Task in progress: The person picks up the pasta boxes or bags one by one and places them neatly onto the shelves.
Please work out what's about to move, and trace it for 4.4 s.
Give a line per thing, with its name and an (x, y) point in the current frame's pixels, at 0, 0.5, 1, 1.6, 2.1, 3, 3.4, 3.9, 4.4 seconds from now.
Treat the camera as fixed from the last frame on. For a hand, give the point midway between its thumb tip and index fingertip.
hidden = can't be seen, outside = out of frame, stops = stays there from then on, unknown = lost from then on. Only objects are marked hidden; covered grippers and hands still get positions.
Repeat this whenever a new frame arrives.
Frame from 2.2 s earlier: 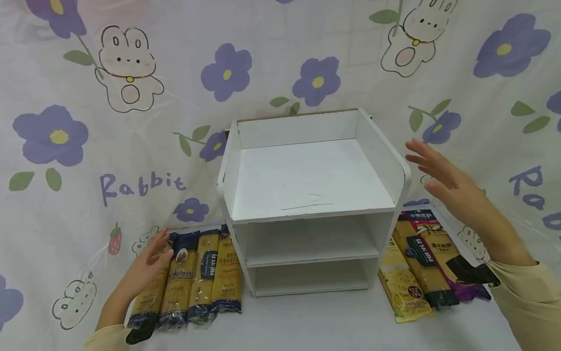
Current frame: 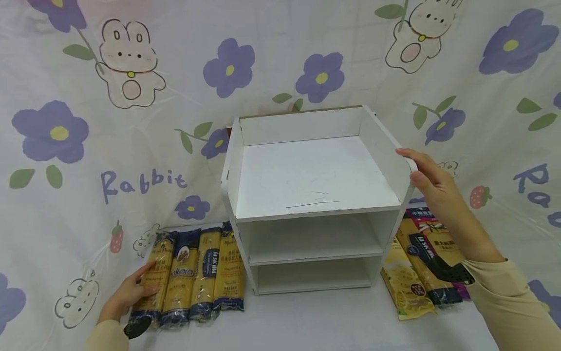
clear spaghetti bag with ornate blue ends: (156, 278) (154, 278) (153, 278) (151, 268) (158, 248) (177, 204) (196, 185) (233, 186) (252, 210)
left hand: (172, 265) (172, 263) (171, 265) (169, 256) (172, 242) (188, 208) (204, 196) (238, 196) (256, 217)

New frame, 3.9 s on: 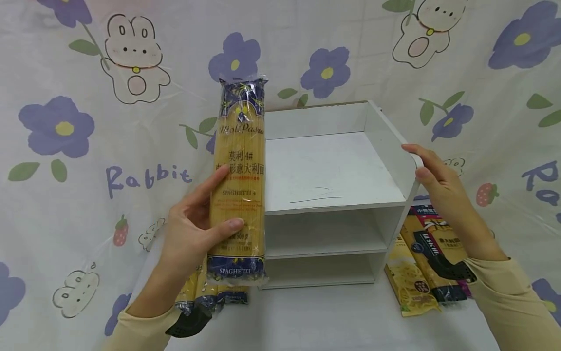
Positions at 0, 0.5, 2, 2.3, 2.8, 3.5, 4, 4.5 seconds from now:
clear spaghetti bag with ornate blue ends: (239, 182) (256, 205) (258, 225) (257, 225) (257, 225) (258, 220) (259, 209) (259, 203)
left hand: (243, 192) (260, 213) (260, 219) (259, 226) (259, 238) (261, 235) (260, 224) (258, 220)

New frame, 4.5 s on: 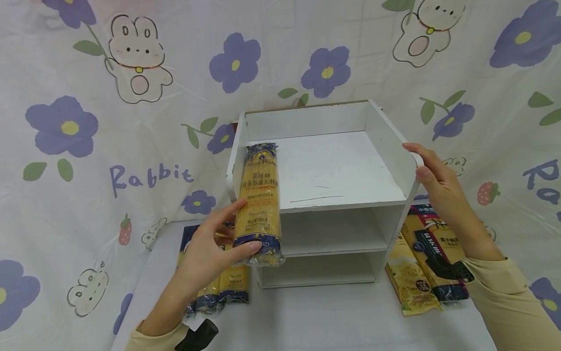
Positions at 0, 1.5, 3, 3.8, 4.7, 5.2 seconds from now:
clear spaghetti bag with ornate blue ends: (259, 201) (260, 194) (261, 178) stops
left hand: (259, 218) (281, 236) (278, 210) (210, 190) (194, 239) (199, 257)

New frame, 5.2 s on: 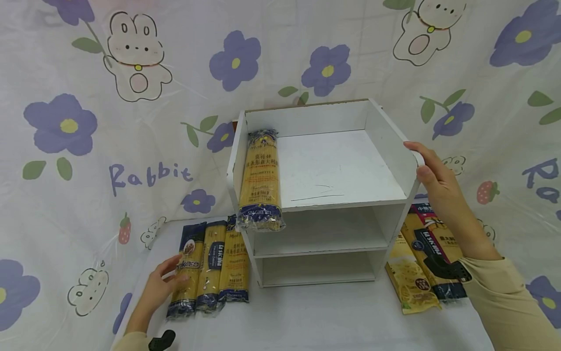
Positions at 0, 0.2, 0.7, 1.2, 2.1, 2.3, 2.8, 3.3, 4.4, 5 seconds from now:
blue and yellow Ankara spaghetti bag: (187, 269) (187, 269) (186, 269) (186, 268) (185, 269) (185, 270) (181, 263) (177, 239) (199, 183) (249, 165)
left hand: (198, 256) (200, 260) (201, 262) (202, 261) (204, 260) (203, 261) (198, 253) (193, 235) (209, 189) (256, 166)

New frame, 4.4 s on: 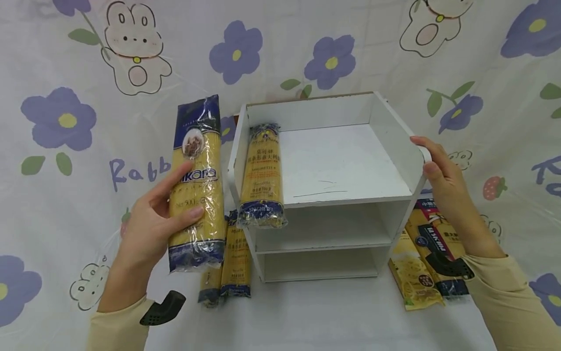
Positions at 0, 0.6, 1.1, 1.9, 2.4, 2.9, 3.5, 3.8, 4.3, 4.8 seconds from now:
blue and yellow Ankara spaghetti bag: (197, 183) (249, 163) (301, 170) (330, 195) (328, 205) stops
left hand: (210, 185) (257, 163) (307, 169) (335, 194) (331, 203) (328, 201) (329, 204) (329, 205) (326, 208) (329, 236)

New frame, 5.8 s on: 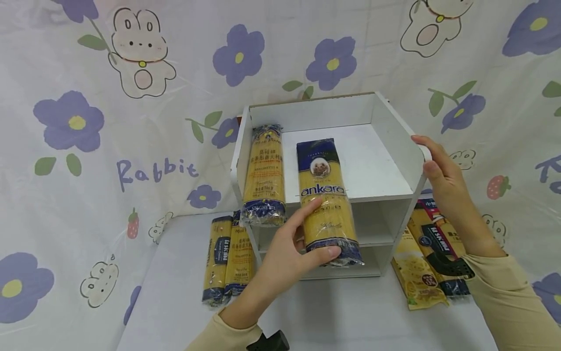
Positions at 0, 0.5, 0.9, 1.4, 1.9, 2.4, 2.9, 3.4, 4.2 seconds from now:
blue and yellow Ankara spaghetti bag: (326, 200) (326, 198) (324, 191) (323, 186) (324, 186) (323, 185) (322, 180) (319, 169) (320, 168)
left hand: (329, 217) (331, 221) (328, 210) (324, 203) (316, 205) (352, 242) (352, 231) (347, 214) (249, 247)

